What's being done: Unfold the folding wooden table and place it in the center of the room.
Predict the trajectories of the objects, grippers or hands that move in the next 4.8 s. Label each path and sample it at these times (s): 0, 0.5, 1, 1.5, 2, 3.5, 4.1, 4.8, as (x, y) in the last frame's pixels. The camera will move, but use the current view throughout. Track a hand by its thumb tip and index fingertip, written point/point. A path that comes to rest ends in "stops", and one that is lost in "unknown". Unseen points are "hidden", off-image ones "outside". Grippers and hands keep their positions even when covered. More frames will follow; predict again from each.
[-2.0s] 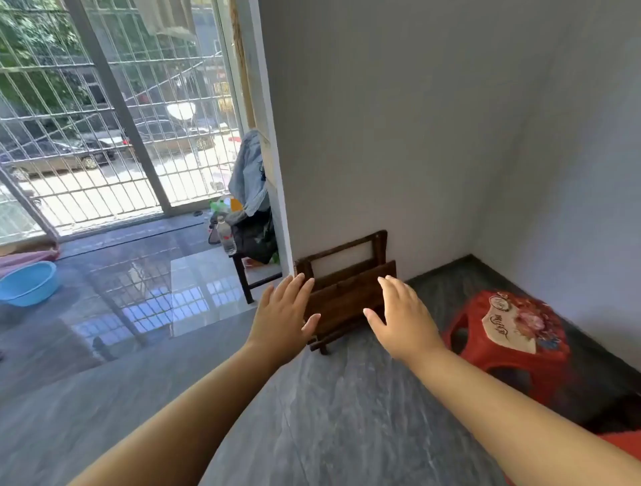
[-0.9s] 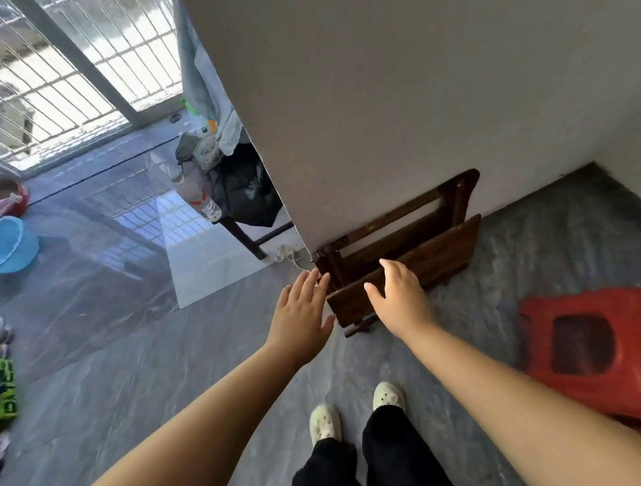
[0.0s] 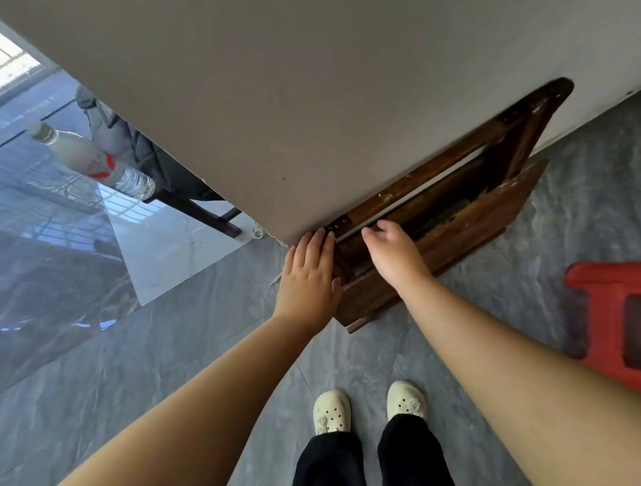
folding wooden table: (441, 205) (447, 199) (460, 208) (479, 210) (517, 255) outside outside outside
left hand: (338, 277)/(329, 232) (351, 276)/(326, 235) (364, 265)/(359, 236) (375, 283)/(377, 260) (421, 384)/(424, 358) outside outside outside
right hand: (364, 226)/(374, 218) (377, 209)/(378, 208) (402, 234)/(393, 235) (475, 224)/(435, 228) (518, 315)/(478, 312) outside outside outside

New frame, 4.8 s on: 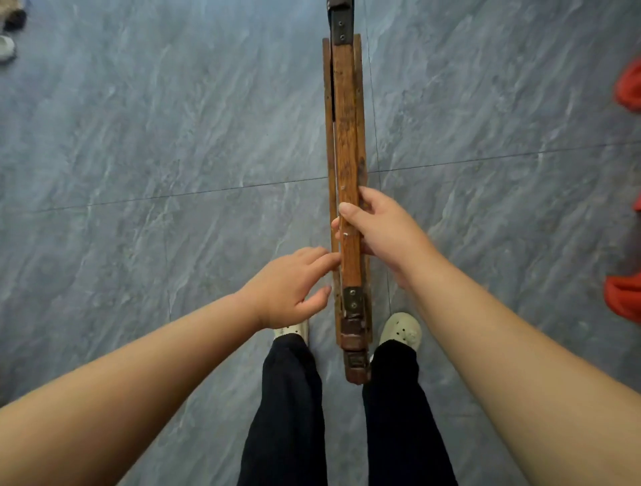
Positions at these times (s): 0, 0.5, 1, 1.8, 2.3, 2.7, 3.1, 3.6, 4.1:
folding wooden table: (347, 180) (357, 178) (363, 183) (228, 167) (207, 165) (209, 169) (206, 173) (186, 195) (174, 190)
left hand: (332, 283)/(342, 257) (330, 250)/(348, 226) (339, 237)/(352, 232) (244, 259)/(252, 242) (227, 271)/(231, 244) (237, 260)/(212, 240) (230, 263)/(212, 247) (228, 279)/(207, 265) (214, 274)/(186, 259)
right hand: (340, 200)/(331, 197) (354, 203)/(343, 192) (362, 202)/(350, 188) (353, 205)/(345, 195) (377, 226)/(357, 218) (362, 258)/(340, 246) (364, 255)/(349, 251) (371, 242)/(359, 240) (368, 246)/(359, 249)

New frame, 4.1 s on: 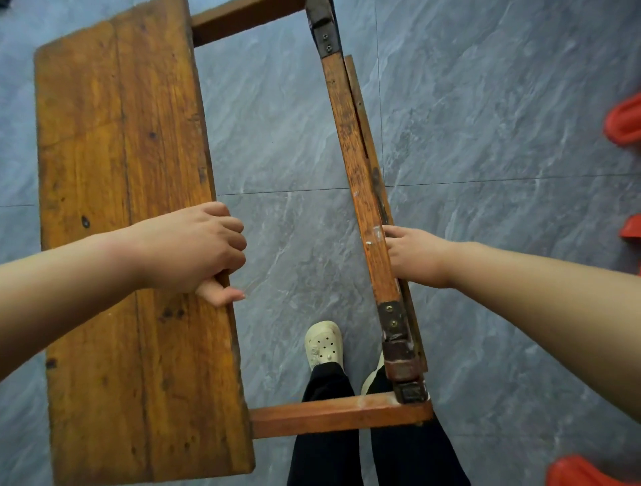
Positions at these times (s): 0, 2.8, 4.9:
folding wooden table: (200, 195) (281, 215) (453, 256)
left hand: (251, 292)/(216, 274) (312, 301)/(271, 289) (328, 321)/(280, 320)
right hand: (395, 264)/(382, 266) (442, 325)/(438, 318) (608, 473)/(628, 405)

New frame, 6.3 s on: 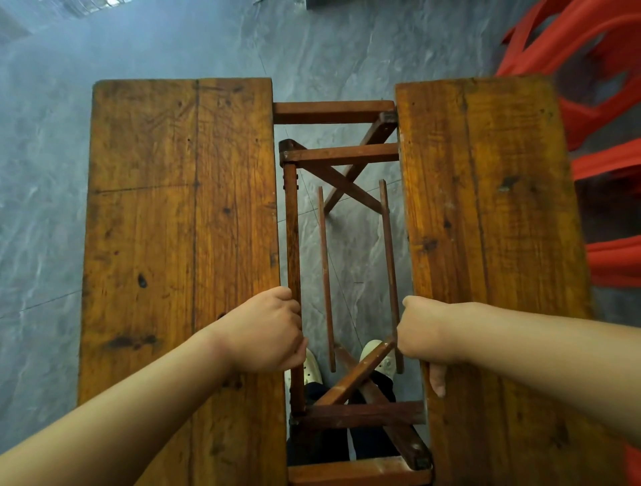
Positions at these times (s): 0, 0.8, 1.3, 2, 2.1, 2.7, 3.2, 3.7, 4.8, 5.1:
folding wooden table: (293, 261) (367, 180) (379, 192) (450, 234) (460, 245) (552, 337) (541, 375) (562, 367) (470, 403) (450, 378)
left hand: (311, 337)/(277, 345) (333, 331)/(299, 338) (346, 328)/(313, 332) (388, 330)/(357, 330) (386, 330)/(355, 330) (371, 346)/(356, 297) (332, 350)/(282, 302) (309, 377)/(240, 324) (347, 405)/(288, 335) (339, 393)/(288, 335)
right hand: (430, 390)/(427, 344) (428, 402)/(427, 352) (413, 402)/(416, 354) (448, 399)/(442, 352) (447, 399)/(440, 349) (458, 376)/(475, 318) (498, 359)/(562, 323) (532, 393)/(606, 354) (477, 392)/(532, 340) (449, 396)/(491, 342)

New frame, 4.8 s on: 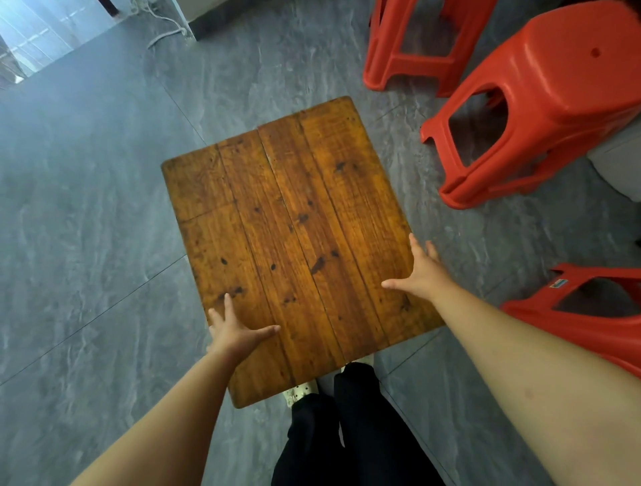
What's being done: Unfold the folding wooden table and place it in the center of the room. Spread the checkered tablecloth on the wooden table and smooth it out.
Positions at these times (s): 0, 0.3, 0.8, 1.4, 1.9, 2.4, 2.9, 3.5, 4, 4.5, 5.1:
folding wooden table: (301, 246) (299, 243) (277, 240) (225, 234) (195, 238) (200, 254) (180, 300) (180, 300) (180, 300) hidden hidden
left hand: (282, 327)/(223, 292) (279, 324)/(227, 295) (251, 301)/(196, 290) (229, 309)/(171, 315) (207, 315)/(147, 317) (210, 317)/(152, 317) (260, 350)/(236, 314) outside unknown
right hand: (380, 283)/(413, 232) (365, 297)/(389, 246) (365, 251)/(408, 214) (325, 229)/(350, 178) (312, 238)/(334, 186) (319, 247)/(345, 196) (273, 317)/(266, 280) outside unknown

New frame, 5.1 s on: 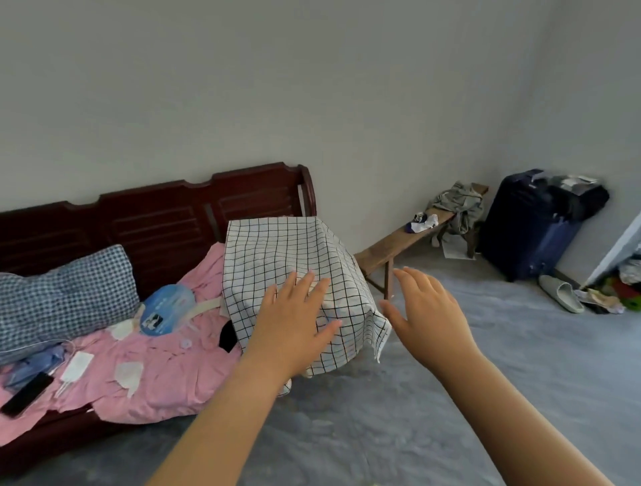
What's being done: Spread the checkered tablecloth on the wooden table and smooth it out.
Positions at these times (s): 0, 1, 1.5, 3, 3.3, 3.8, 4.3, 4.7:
white checkered tablecloth: (290, 276) (290, 276) (290, 276) (297, 297) (298, 296) (307, 284) (319, 271) (349, 248)
left hand: (340, 315)/(326, 269) (341, 232)/(341, 220) (365, 278)/(373, 271) (367, 271)/(354, 265) (370, 267)/(360, 264) (375, 257)/(368, 249) (379, 225)/(370, 219) (407, 197)/(398, 190)
right hand: (380, 298)/(394, 268) (359, 233)/(368, 230) (375, 280)/(384, 281) (365, 282)/(364, 292) (368, 282)/(366, 290) (381, 275)/(386, 282) (388, 250)/(395, 256) (419, 227)/(427, 229)

